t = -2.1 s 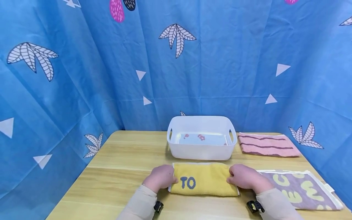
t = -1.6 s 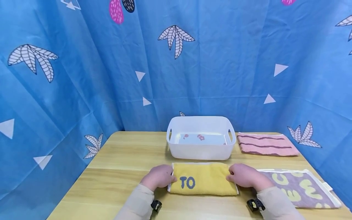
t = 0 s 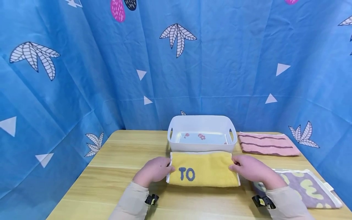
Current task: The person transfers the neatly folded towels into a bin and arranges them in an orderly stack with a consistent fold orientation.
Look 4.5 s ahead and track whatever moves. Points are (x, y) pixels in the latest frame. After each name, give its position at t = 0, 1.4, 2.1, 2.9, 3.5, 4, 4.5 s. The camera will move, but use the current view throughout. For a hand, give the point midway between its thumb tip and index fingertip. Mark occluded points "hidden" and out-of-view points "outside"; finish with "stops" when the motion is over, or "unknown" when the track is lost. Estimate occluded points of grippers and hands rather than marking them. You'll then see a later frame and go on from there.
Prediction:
yellow towel with blue letters: (203, 169) (205, 154) (203, 140) (203, 130) (202, 128) (203, 128) (204, 138)
left hand: (170, 170) (172, 153) (171, 140) (174, 128) stops
right hand: (232, 168) (235, 154) (230, 141) (227, 131) (226, 128) stops

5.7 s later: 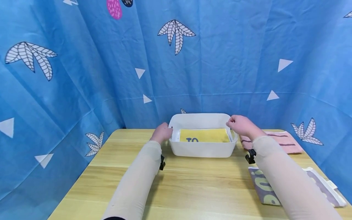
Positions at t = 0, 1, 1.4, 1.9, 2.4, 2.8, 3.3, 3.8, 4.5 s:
purple-grey towel with yellow letters: (264, 187) (264, 187) (264, 187) (264, 187) (264, 187) (280, 188) (285, 189) (279, 184) (259, 180)
right hand: (226, 125) (237, 132) (248, 143) (254, 156) (264, 173) (266, 181) (265, 181) (259, 179) (239, 177)

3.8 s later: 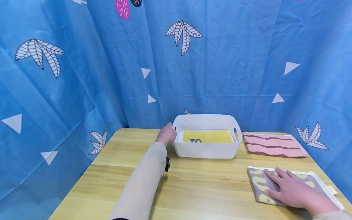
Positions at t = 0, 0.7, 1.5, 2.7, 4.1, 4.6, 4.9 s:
purple-grey towel with yellow letters: (289, 186) (268, 182) (244, 180) (207, 178) stops
left hand: (171, 130) (172, 130) (171, 130) (172, 130) (171, 127) (172, 135) (173, 143)
right hand: (263, 182) (243, 179) (221, 178) (187, 176) (193, 172) (213, 163) (224, 162)

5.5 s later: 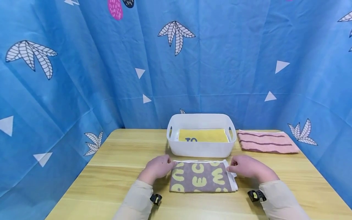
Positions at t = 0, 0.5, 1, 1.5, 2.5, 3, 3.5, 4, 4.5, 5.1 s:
purple-grey towel with yellow letters: (202, 176) (202, 177) (202, 177) (202, 176) (202, 173) (201, 169) (201, 166) (200, 161) (199, 155) (200, 145)
left hand: (171, 166) (171, 178) (171, 180) (171, 180) (170, 175) (169, 172) (168, 169) (165, 163) (168, 155) (167, 146)
right hand: (228, 170) (228, 175) (228, 176) (226, 175) (226, 170) (228, 167) (228, 165) (227, 161) (225, 153) (226, 142)

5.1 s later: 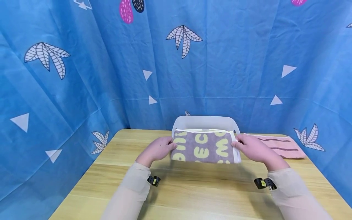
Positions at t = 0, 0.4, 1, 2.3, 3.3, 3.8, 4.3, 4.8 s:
purple-grey towel with yellow letters: (205, 146) (205, 139) (205, 130) (206, 129) (208, 137) stops
left hand: (173, 147) (172, 140) (175, 131) (179, 130) (177, 126) (172, 126) stops
right hand: (231, 145) (231, 138) (232, 130) (230, 128) (231, 127) (233, 127) (240, 129) (253, 136)

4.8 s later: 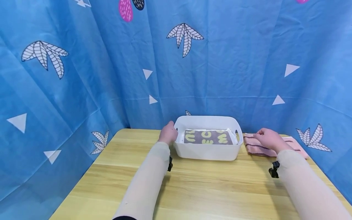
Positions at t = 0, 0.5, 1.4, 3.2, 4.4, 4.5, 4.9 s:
pink striped towel: (275, 145) (275, 145) (275, 144) (282, 157) (282, 175) (282, 176) (275, 179)
right hand: (255, 136) (260, 139) (257, 140) (259, 155) unknown

